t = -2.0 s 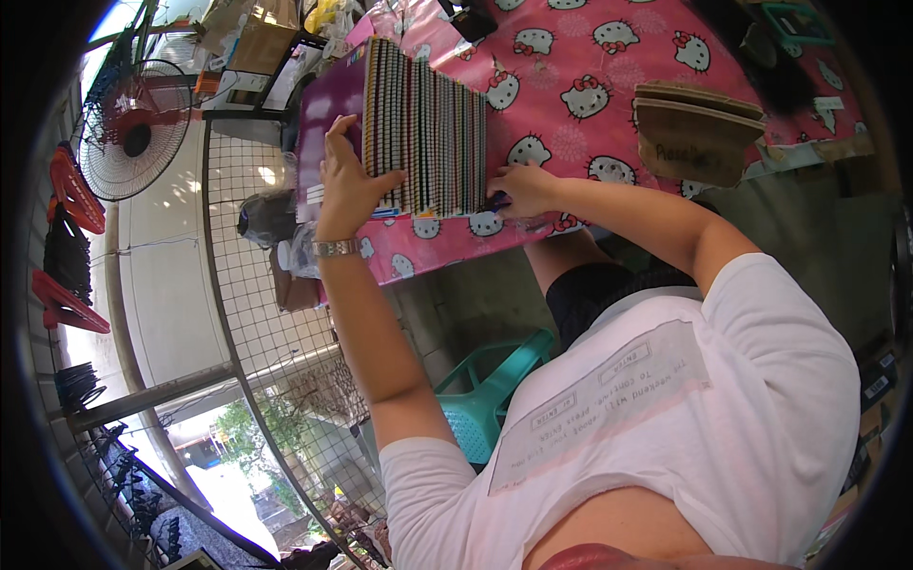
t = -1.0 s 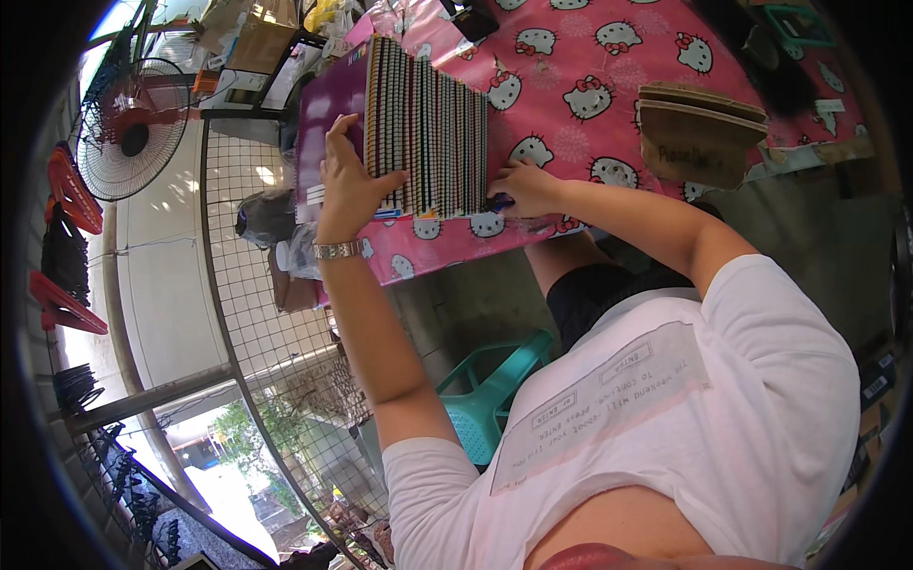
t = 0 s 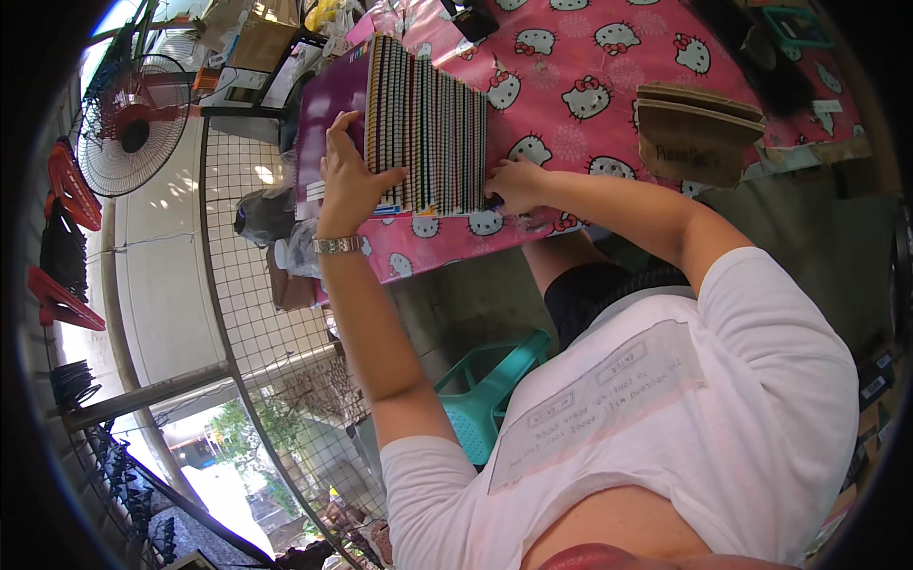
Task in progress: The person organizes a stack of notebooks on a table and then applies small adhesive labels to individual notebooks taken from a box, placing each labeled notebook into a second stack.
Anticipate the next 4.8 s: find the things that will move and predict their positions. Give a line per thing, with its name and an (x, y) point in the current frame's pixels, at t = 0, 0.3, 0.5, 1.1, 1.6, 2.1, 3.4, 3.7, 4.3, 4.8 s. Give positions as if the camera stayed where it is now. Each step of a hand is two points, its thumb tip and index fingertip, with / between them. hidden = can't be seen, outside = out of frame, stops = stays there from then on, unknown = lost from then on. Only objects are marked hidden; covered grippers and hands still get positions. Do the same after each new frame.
tall stack of spiral notebooks with purple cover: (399, 128) (399, 128) (399, 128) (399, 128) (399, 128) (399, 128) (342, 118) (329, 124) (334, 104) (334, 104)
blue-handled pliers: (494, 201) hidden hidden hidden hidden hidden (542, 129) stops
left hand: (397, 169)/(351, 114) (406, 163)/(358, 105) (397, 168)/(352, 113) (396, 147)/(349, 115) (359, 133)/(344, 126) (362, 134)/(347, 129) (412, 178)/(407, 165) (398, 160)/(384, 170) (418, 168)/(397, 166) (433, 221)/(422, 206)
right hand: (505, 210)/(494, 198) (502, 209)/(501, 198) (503, 210)/(499, 199) (506, 211)/(502, 195) (509, 205)/(502, 191) (504, 206)/(508, 197) (390, 101)/(401, 101) (386, 105)/(392, 104) (650, 183)/(639, 169) (779, 77)/(774, 65)

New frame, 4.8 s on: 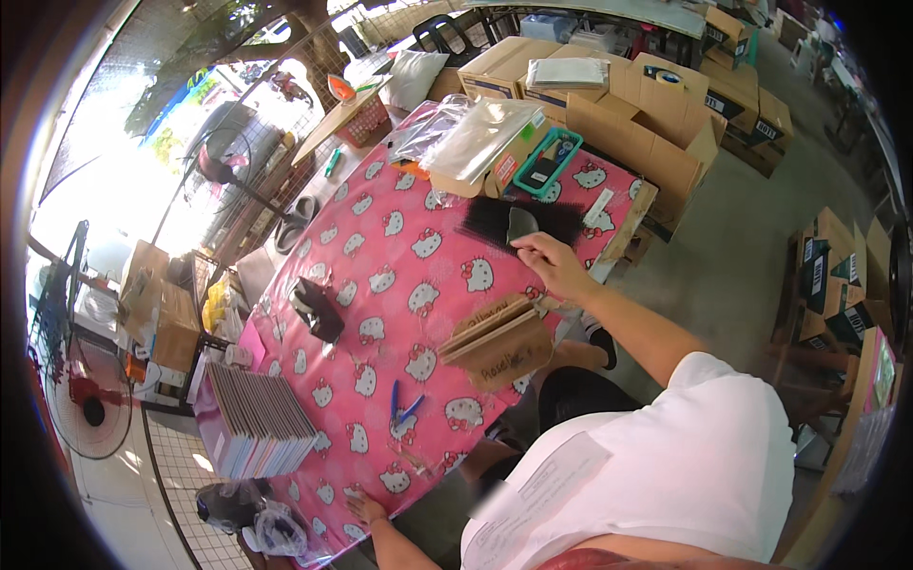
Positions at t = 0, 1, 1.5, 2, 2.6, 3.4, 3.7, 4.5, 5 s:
bundle of unbound colored notebooks: hidden (630, 143) (630, 143) (630, 143) (624, 147) (629, 94) (619, 59) (368, 474) (309, 400)
light blue notebook: hidden hidden hidden hidden hidden hidden hidden (343, 471) (297, 380)
left hand: (367, 495)/(353, 486) (492, 293)/(493, 279) (524, 277)/(525, 268) (509, 306)/(504, 299) (508, 316)/(502, 311) (522, 341)/(510, 325) (482, 259)/(509, 264) (355, 517)/(326, 495) (292, 412)/(288, 377)
right hand: (525, 255)/(519, 247) (637, 173)/(654, 181) (646, 135)/(649, 147) (612, 170)/(613, 184) (617, 161)/(617, 178) (636, 109)/(638, 116) (620, 123)/(635, 93) (369, 360)/(338, 307) (487, 343)/(457, 328)

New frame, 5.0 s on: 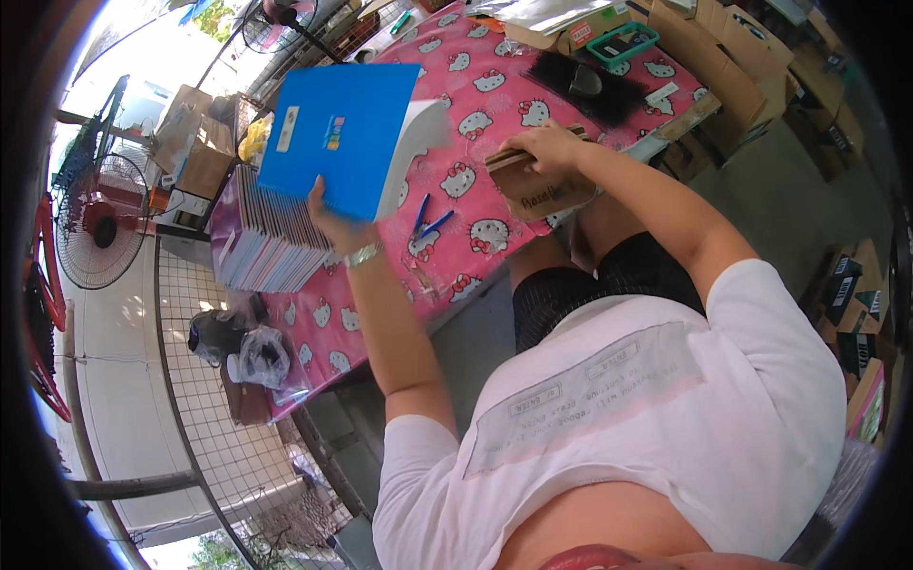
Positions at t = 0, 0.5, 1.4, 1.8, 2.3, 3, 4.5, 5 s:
blue-handled pliers: (427, 225) (427, 225) (406, 249) (522, 74) (588, 135) stops
slotted cardboard holder marked Roselle: (542, 180) (552, 197) (517, 201) (528, 190) (522, 188) (550, 203) stops
bundle of unbound colored notebooks: (347, 140) (453, 136) (487, 113) stops
light blue notebook: (337, 137) (455, 130) (469, 117) (469, 117) (470, 125) (491, 112) (511, 178) (509, 181)
left hand: (319, 178)/(324, 154) (465, 147)/(470, 151) (410, 259)/(400, 257) (455, 150)/(445, 136) (481, 163)/(480, 149) (455, 101)/(479, 84) (589, 184)/(543, 174) (564, 200)/(559, 186)
right hand: (530, 172)/(504, 150) (548, 184)/(528, 175) (466, 210)/(439, 182) (522, 112)/(508, 87) (547, 195)/(543, 160) (557, 120)/(559, 74) (555, 95)/(554, 93) (596, 150)/(582, 141)

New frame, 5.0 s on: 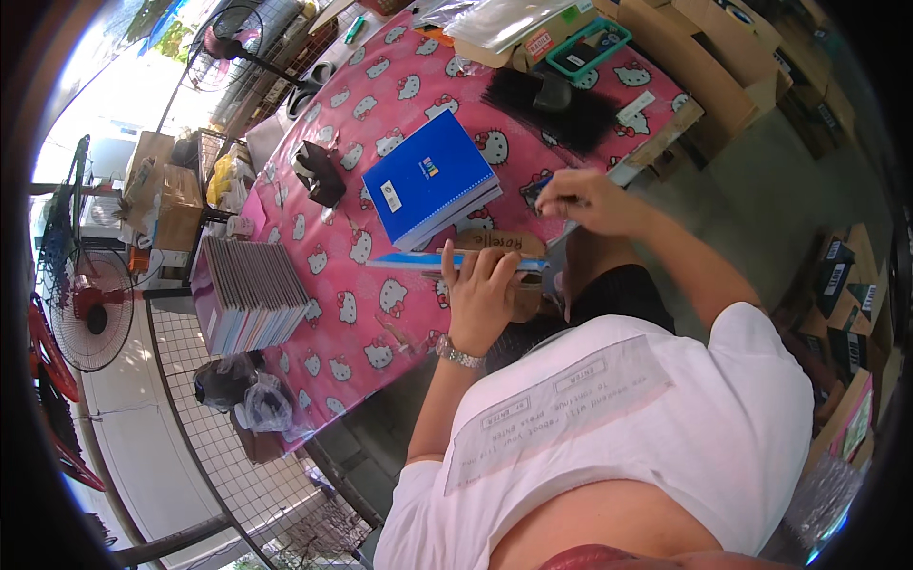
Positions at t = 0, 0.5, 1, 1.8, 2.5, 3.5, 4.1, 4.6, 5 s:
dark green rubber pad: (552, 93) (552, 93) (552, 93) (552, 93) (522, 118) (535, 231) (536, 152) (530, 157) (540, 261)
black spiral binding coil: (564, 201) (558, 254) (553, 284) (546, 263) (540, 277) (533, 268) (531, 263) (536, 272) (515, 279)
left hand: (520, 272)/(512, 259) (515, 266)/(512, 255) (510, 280)/(511, 271) (530, 269)/(529, 249) (522, 281)/(517, 270) (521, 278)/(507, 266) (521, 271)/(517, 257) (526, 277)/(521, 267) (505, 277)/(488, 265)
right hand: (553, 211)/(538, 202) (560, 249)/(543, 245) (562, 286)/(547, 288) (554, 268)/(531, 238) (529, 138)/(516, 125) (571, 229)/(525, 248) (543, 257)/(543, 249) (531, 166)/(534, 140) (549, 250)/(513, 249)

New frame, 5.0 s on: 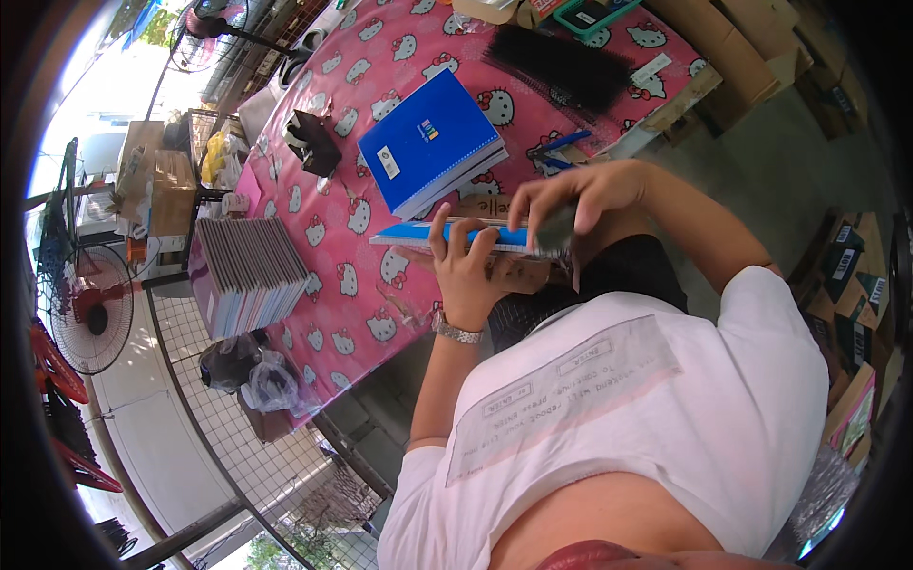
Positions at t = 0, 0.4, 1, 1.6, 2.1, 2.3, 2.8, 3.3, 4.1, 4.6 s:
dark green rubber pad: (555, 232) (552, 225) (541, 235) (519, 218) (491, 219) (487, 220) (468, 219) (441, 218) (409, 214) (404, 208)
black spiral binding coil: (525, 249) (520, 240) (507, 245) (517, 238) (505, 237) (504, 237) (495, 238) (488, 235) (476, 236) (463, 226)
left hand: (514, 246)/(496, 233) (520, 247)/(496, 233) (514, 254)/(495, 231) (485, 244)/(461, 223) (475, 242)/(455, 222) (473, 244)/(454, 221) (469, 244)/(443, 223) (424, 236)/(404, 217) (423, 236)/(407, 218) (414, 230)/(390, 212)
right hand: (564, 220)/(524, 217) (575, 241)/(534, 231) (573, 241)/(520, 236) (544, 234)/(497, 227) (525, 237)/(482, 226) (518, 231)/(477, 221) (502, 224)/(462, 217) (468, 221)/(432, 221) (439, 219)/(415, 220) (432, 205)/(418, 202)

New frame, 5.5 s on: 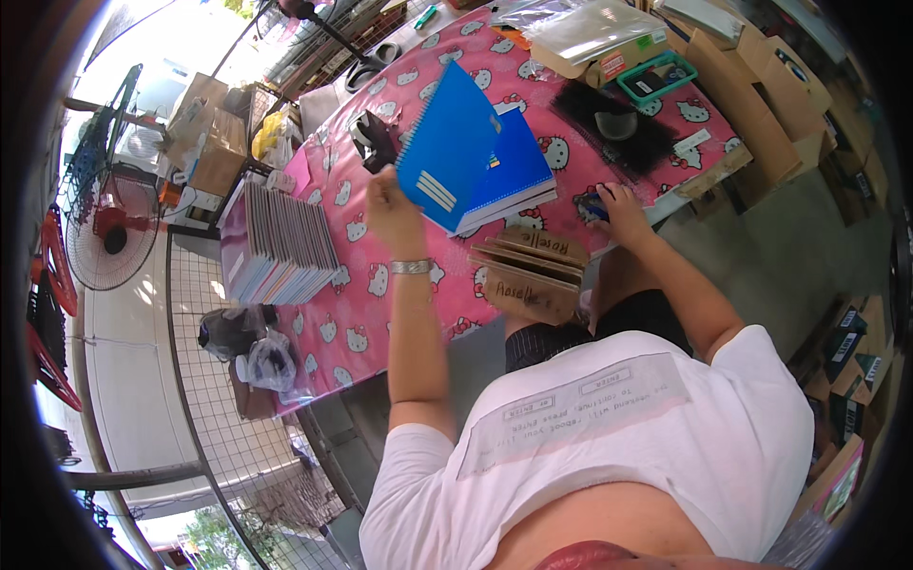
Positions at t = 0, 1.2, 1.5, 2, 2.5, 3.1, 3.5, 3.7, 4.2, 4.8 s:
blue-handled pliers: (593, 208) (436, 211) (447, 225) (598, 210) (608, 213) stops
light blue notebook: (448, 147) (442, 153) (448, 153) (398, 294) (386, 313) stops
dark blue notebook: (504, 161) (504, 161) (504, 161) (504, 161) (504, 161) (511, 145) (516, 152) (517, 139) (639, 231) (662, 246)
black spiral binding coil: (422, 114) (412, 146) (425, 147) (424, 280) (422, 288) stops
black spiral binding coil: hidden hidden hidden hidden hidden (590, 122) (596, 142) (591, 147) (603, 183) (618, 241)
left hand: (393, 170)/(392, 171) (419, 204)/(414, 198) (420, 211)/(413, 202) (374, 350)/(366, 347) (454, 218)/(447, 204) (499, 196)/(499, 178) (499, 189)/(500, 178) (476, 169)/(483, 157) (503, 213)/(523, 200) (572, 252)/(570, 233)
right hand: (593, 225)/(598, 187) (450, 226)/(436, 193) (448, 222)/(440, 209) (590, 212)/(595, 198) (589, 138)/(590, 138) (588, 119)/(586, 118) (607, 148)/(598, 146) (605, 166)/(596, 160) (575, 260)/(571, 235) (615, 256)/(609, 222)

